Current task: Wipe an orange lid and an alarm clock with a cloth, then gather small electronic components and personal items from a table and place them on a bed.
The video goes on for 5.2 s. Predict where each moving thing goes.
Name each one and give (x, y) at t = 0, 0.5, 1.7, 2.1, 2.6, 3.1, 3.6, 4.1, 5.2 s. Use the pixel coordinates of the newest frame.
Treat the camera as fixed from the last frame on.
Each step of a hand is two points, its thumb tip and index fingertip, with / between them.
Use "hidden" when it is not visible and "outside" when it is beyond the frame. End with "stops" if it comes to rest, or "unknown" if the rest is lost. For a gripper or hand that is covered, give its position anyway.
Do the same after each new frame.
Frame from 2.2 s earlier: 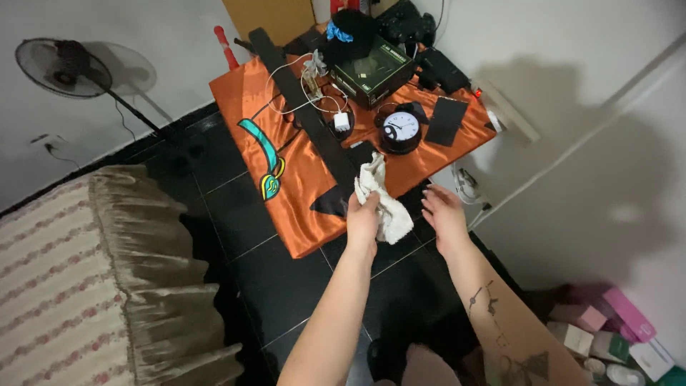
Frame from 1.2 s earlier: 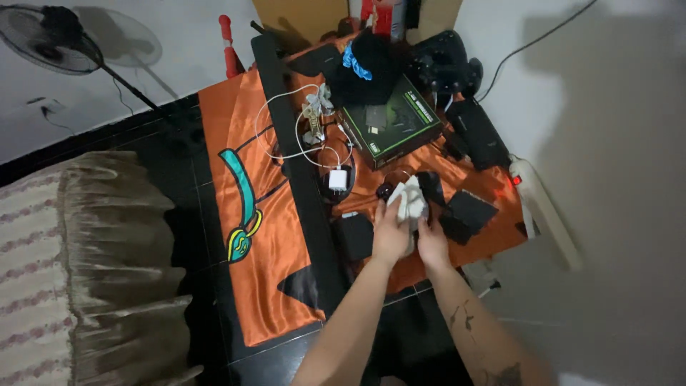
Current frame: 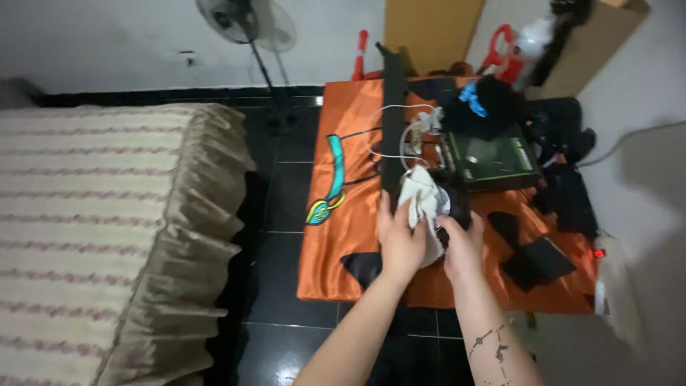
white cloth: (422, 204) (251, 249) outside outside outside outside hidden hidden hidden
black twin-bell alarm clock: (439, 206) (245, 261) outside outside outside outside hidden outside outside
left hand: (419, 222)/(407, 198) (257, 286)/(257, 252) outside outside outside outside unknown
right hand: (441, 218)/(457, 206) (293, 256)/(293, 234) outside outside outside outside outside outside outside

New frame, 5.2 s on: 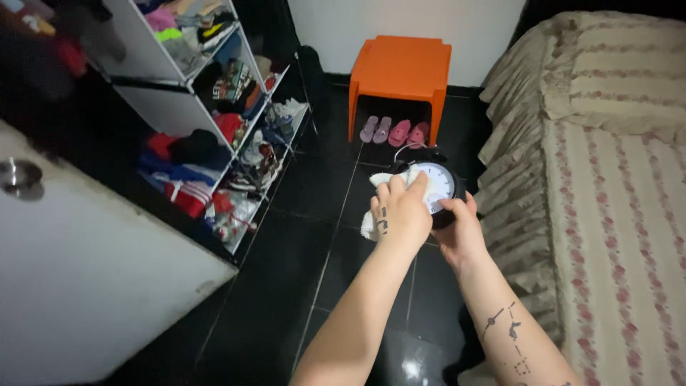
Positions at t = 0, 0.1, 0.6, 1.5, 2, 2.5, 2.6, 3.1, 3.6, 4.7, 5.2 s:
white cloth: (390, 184) (383, 169) (381, 125) (418, 86) (401, 76) (376, 40) (376, 36) (381, 27) (385, 30) (383, 40) (391, 61)
black twin-bell alarm clock: (431, 189) (421, 178) (411, 126) (423, 42) (408, 34) (399, 11) (397, 9) (394, 7) (395, 8) (395, 27) (404, 47)
left hand: (419, 203)/(424, 175) (410, 188)/(413, 159) (396, 148)/(398, 123) (392, 48)/(416, 52) (381, 37)/(401, 50) (381, 13)/(383, 23) (385, 11)/(386, 18) (386, 6)/(385, 11) (389, 10)/(384, 14) (390, 30)/(387, 28) (399, 52)/(396, 47)
right hand: (446, 202)/(454, 185) (435, 189)/(446, 173) (424, 134)/(428, 126) (438, 39)/(424, 42) (419, 31)/(420, 33) (408, 13)/(405, 11) (406, 12)/(404, 11) (404, 10)/(409, 12) (402, 8)/(409, 10) (401, 35)/(407, 36) (409, 51)/(415, 53)

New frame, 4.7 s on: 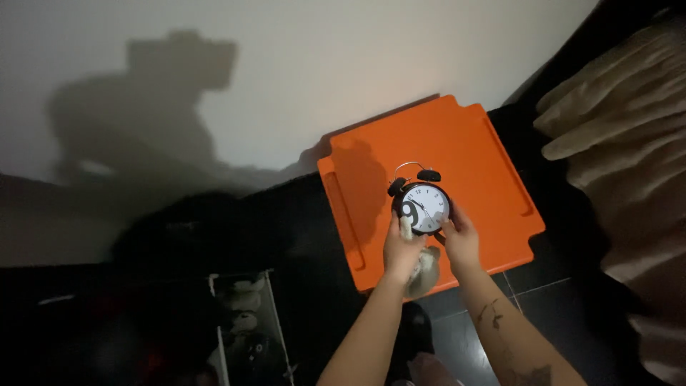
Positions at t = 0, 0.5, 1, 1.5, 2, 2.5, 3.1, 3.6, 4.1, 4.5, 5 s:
white cloth: (422, 266) (416, 230) (409, 213) (408, 213) (438, 213) (506, 243) (642, 351) outside outside outside hidden
black twin-bell alarm clock: (422, 207) (418, 183) (413, 167) (410, 166) (411, 162) (411, 162) (411, 162) (411, 162) (411, 162) hidden hidden
left hand: (427, 236)/(397, 208) (420, 205)/(397, 184) (414, 188)/(393, 170) (411, 190)/(385, 178) (431, 182)/(426, 180) (523, 206)/(510, 199) outside/(674, 299) outside outside outside unknown
right hand: (443, 219)/(449, 202) (434, 189)/(440, 181) (426, 172)/(433, 165) (424, 173)/(436, 168) (448, 184)/(454, 181) (529, 211)/(521, 213) outside outside outside outside unknown

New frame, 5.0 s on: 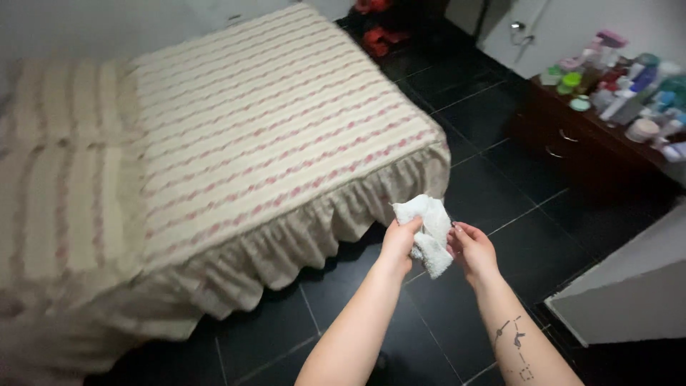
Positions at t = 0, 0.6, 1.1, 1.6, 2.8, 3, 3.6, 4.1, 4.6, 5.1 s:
white cloth: (429, 232) (484, 167) (560, 139) (582, 106) (569, 13) (569, 8) outside outside outside outside
left hand: (419, 214)/(422, 207) (454, 141)/(480, 141) (552, 127)/(557, 122) (566, 89)/(570, 89) (567, 3)/(561, 3) outside outside outside outside outside
right hand: (458, 226)/(455, 223) (519, 164)/(509, 165) (579, 129)/(574, 128) (613, 90)/(602, 90) (585, 3)/(577, 5) outside/(577, 0) outside outside outside outside

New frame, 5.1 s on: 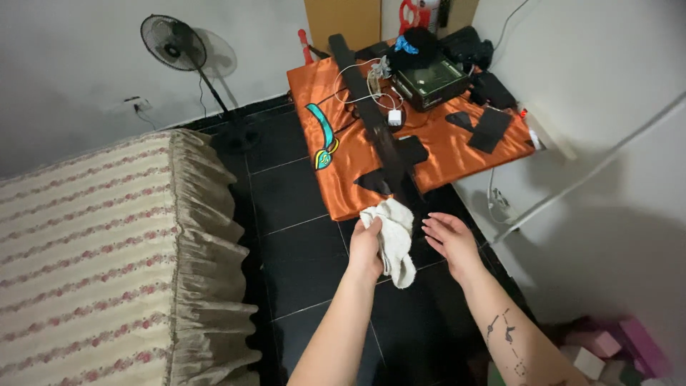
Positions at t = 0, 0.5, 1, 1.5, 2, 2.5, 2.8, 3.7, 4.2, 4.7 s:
white cloth: (393, 238) (371, 204) (362, 174) (367, 177) stops
black square power bank with strap: (412, 150) (412, 150) (412, 150) (412, 150) (412, 150) (417, 147) (414, 148) (417, 126) (357, 135) (245, 202)
left hand: (377, 219)/(379, 211) (363, 191)/(361, 185) (365, 172)/(362, 161) (372, 174)/(369, 164) (400, 149)/(388, 135) (418, 156)/(410, 130) (418, 164)/(407, 130) (424, 143)/(403, 109) (367, 156)/(338, 115) (267, 216)/(211, 202)
right hand: (434, 222)/(431, 217) (395, 194)/(392, 193) (369, 166)/(366, 165) (370, 164)/(366, 162) (404, 140)/(400, 141) (428, 143)/(433, 140) (425, 141)/(425, 143) (417, 116)/(414, 124) (357, 126)/(352, 132) (256, 177)/(251, 183)

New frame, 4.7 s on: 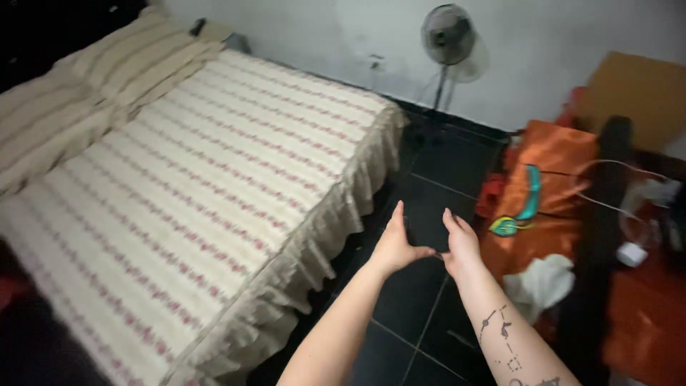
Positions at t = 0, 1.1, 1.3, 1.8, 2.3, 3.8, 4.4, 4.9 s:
black square power bank with strap: (426, 227) (297, 190) (287, 191) (263, 202) (265, 208) (255, 217) (255, 217) hidden
left hand: (431, 254)/(396, 201) (291, 203)/(287, 198) (284, 203)/(280, 200) (262, 211)/(260, 210) (265, 220)/(263, 216) (416, 215)/(416, 217) (553, 308)/(551, 311) (612, 342)/(607, 343)
right hand: (448, 210)/(438, 210) (303, 181)/(302, 182) (296, 186)/(295, 184) (281, 206)/(283, 206) (278, 210)/(284, 211) (423, 216)/(420, 214) (577, 326)/(571, 318) (658, 383)/(648, 374)

